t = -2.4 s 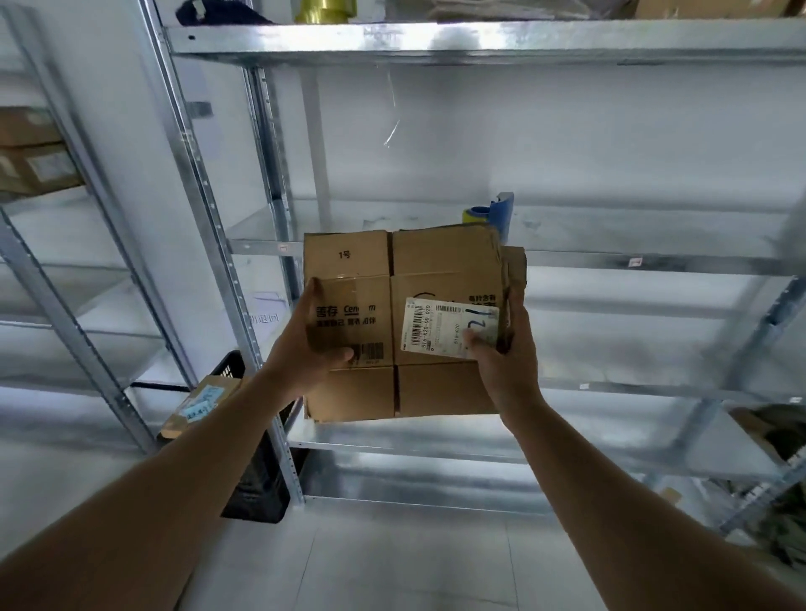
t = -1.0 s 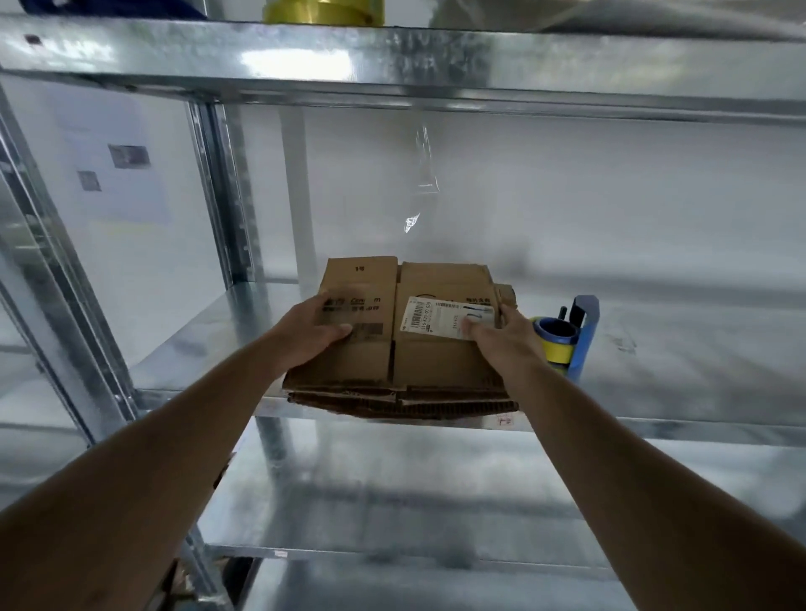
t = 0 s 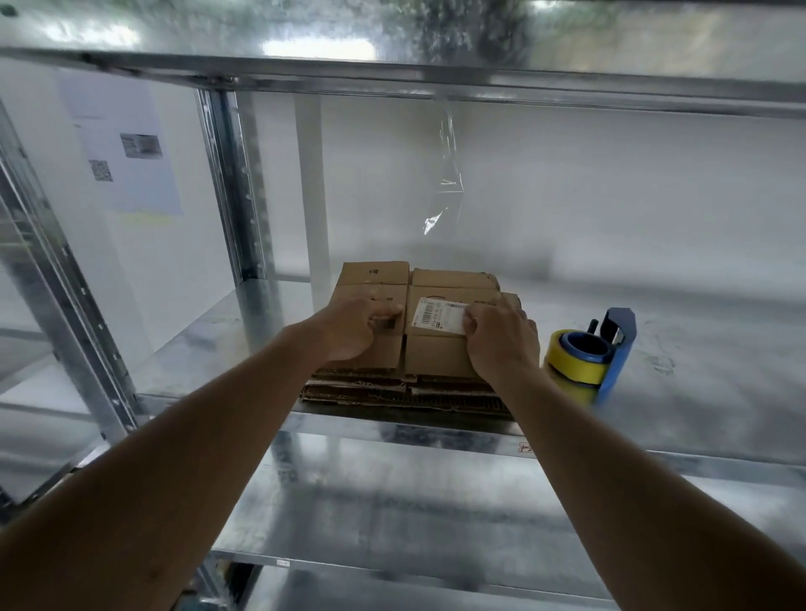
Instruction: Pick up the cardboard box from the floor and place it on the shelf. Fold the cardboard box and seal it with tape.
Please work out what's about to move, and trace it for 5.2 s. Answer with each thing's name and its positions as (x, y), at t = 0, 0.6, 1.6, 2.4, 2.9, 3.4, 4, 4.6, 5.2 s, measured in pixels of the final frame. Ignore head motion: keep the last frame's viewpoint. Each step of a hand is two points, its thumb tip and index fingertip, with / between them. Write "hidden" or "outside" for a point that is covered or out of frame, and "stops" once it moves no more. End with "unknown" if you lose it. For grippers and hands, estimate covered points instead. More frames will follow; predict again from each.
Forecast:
cardboard box with white shipping label: (411, 319) (409, 308) (400, 341) (536, 477) (654, 523) outside outside outside outside
left hand: (367, 326)/(402, 307) (385, 308)/(383, 289) (379, 336)/(364, 305) (497, 581)/(420, 390) (605, 512)/(500, 353) outside/(722, 355) outside outside outside
right hand: (470, 311)/(471, 314) (457, 298)/(470, 292) (457, 321)/(473, 308) (620, 455)/(625, 371) (734, 493)/(755, 406) outside outside outside outside

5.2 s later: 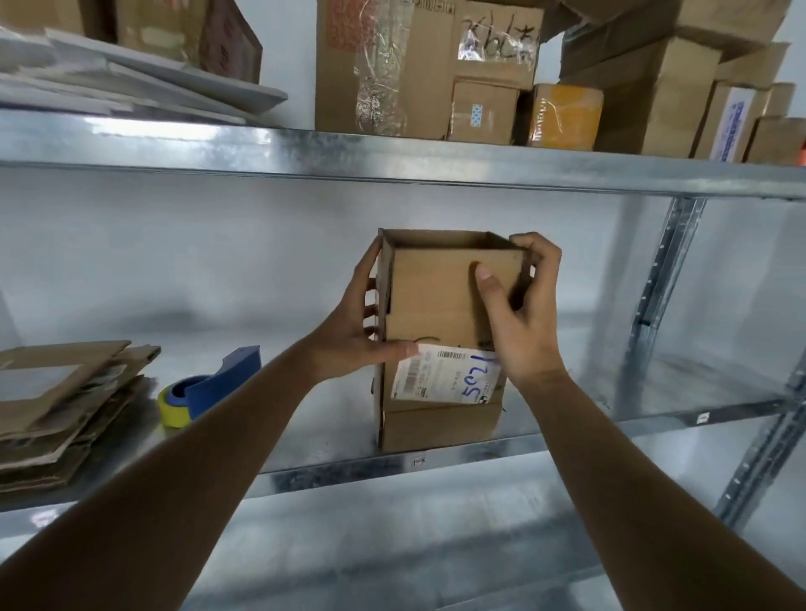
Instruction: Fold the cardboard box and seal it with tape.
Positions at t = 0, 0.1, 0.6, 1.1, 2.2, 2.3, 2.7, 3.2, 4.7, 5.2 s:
cardboard box with white shipping label: (447, 343) (451, 348) (444, 349) (444, 349) (438, 350) (438, 351) (439, 349) (442, 349) (422, 344) (437, 355)
left hand: (414, 352)/(386, 245) (421, 367)/(395, 253) (393, 259)/(399, 255) (406, 254)/(414, 255) (421, 293)/(403, 269) (401, 295)/(409, 280) (424, 273)/(406, 228) (430, 284)/(395, 228) (405, 313)/(388, 279) (426, 338)/(417, 292)
right hand: (483, 267)/(513, 239) (498, 268)/(520, 242) (510, 262)/(487, 255) (504, 268)/(481, 265) (491, 263)/(461, 291) (491, 262)/(468, 292) (487, 259)/(500, 245) (475, 269)/(502, 246) (475, 328)/(452, 354) (479, 350)/(478, 364)

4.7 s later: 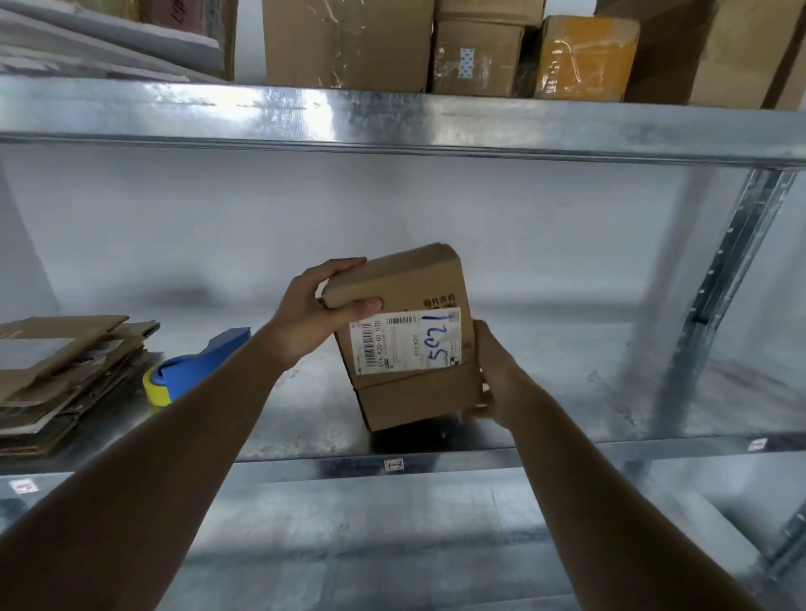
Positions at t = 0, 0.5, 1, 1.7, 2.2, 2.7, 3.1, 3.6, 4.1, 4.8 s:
cardboard box with white shipping label: (403, 338) (423, 350) (425, 353) (425, 386) (409, 389) (403, 389) (390, 382) (401, 385) (423, 381) (417, 369)
left hand: (378, 303)/(367, 263) (404, 331)/(401, 278) (405, 328)/(400, 279) (404, 373)/(403, 320) (384, 380)/(382, 314) (368, 389)/(371, 314) (347, 382)/(349, 302) (369, 373)/(372, 311) (402, 370)/(400, 316) (381, 339)/(359, 285)
right hand: (468, 321)/(442, 349) (478, 346)/(476, 361) (503, 310)/(481, 351) (484, 334)/(472, 371) (463, 320)/(449, 368) (473, 378)/(483, 378) (456, 362)/(451, 362) (450, 363)/(445, 347) (478, 297)/(458, 291) (413, 307)/(403, 301)

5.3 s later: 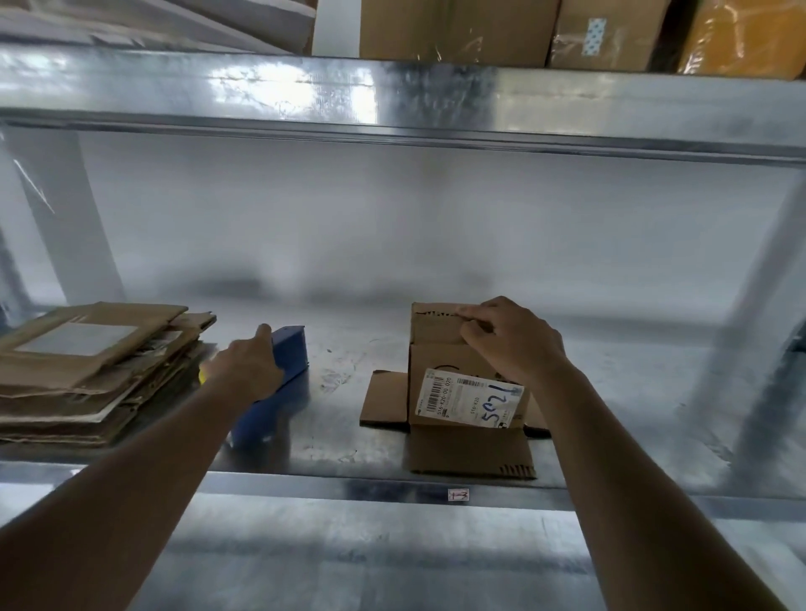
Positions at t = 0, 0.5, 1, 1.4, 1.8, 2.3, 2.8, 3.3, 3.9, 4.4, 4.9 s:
cardboard box with white shipping label: (466, 382) (468, 384) (461, 394) stops
blue tape dispenser with yellowish tape roll: (264, 363) (302, 326) (331, 319) (346, 329) (371, 315) (387, 309) (387, 307) (387, 307) (398, 290) (371, 298) (388, 292)
left hand: (274, 371)/(261, 348) (305, 344)/(301, 295) (300, 314)/(340, 298) (324, 307)/(357, 297) (365, 294)/(386, 284) (394, 281)/(406, 281) (398, 283)/(407, 279) (393, 283)/(405, 280) (430, 253)/(425, 264) (408, 260)/(399, 274) (431, 261)/(413, 274)
right hand: (466, 316)/(455, 308) (464, 319)/(455, 322) (456, 324)/(441, 318) (452, 333)/(442, 323) (451, 294)/(439, 291) (447, 296)/(442, 291) (443, 312)/(447, 325) (459, 300)/(456, 319) (470, 296)/(466, 314) (519, 284)/(520, 290) (540, 308)/(544, 309)

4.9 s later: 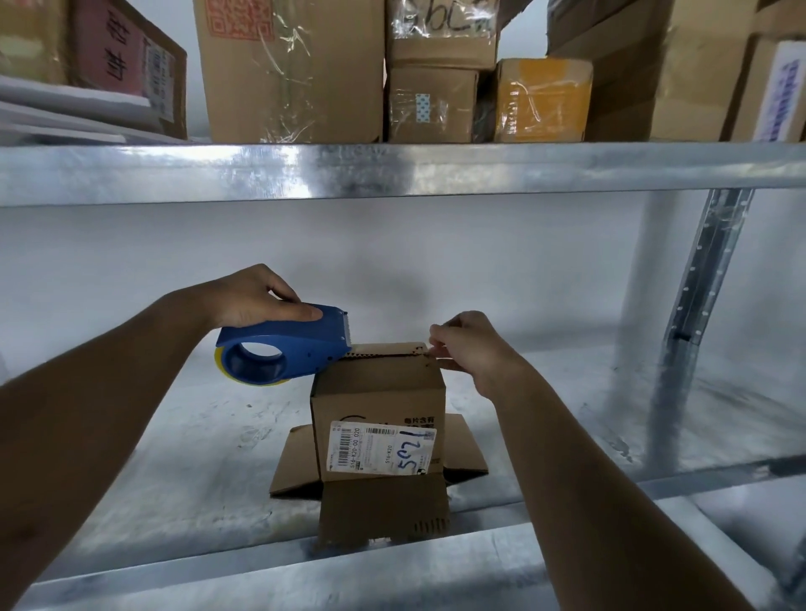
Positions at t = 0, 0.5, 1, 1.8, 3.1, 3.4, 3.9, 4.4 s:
blue tape dispenser with yellowish tape roll: (282, 344) (285, 349) (285, 351) (281, 357) (215, 388) (225, 406) (242, 401) (228, 409)
left hand: (322, 308)/(310, 322) (325, 312)/(312, 327) (325, 315)/(312, 329) (315, 318)/(305, 333) (245, 355)/(234, 361) (252, 369)/(241, 379) (277, 369)/(256, 375) (270, 380)/(236, 379)
right hand: (437, 337)/(438, 338) (443, 359)/(445, 363) (426, 370)/(433, 395) (368, 357)/(372, 364) (297, 395)/(318, 363) (299, 396)/(309, 365) (296, 395)/(308, 381) (291, 396)/(307, 380)

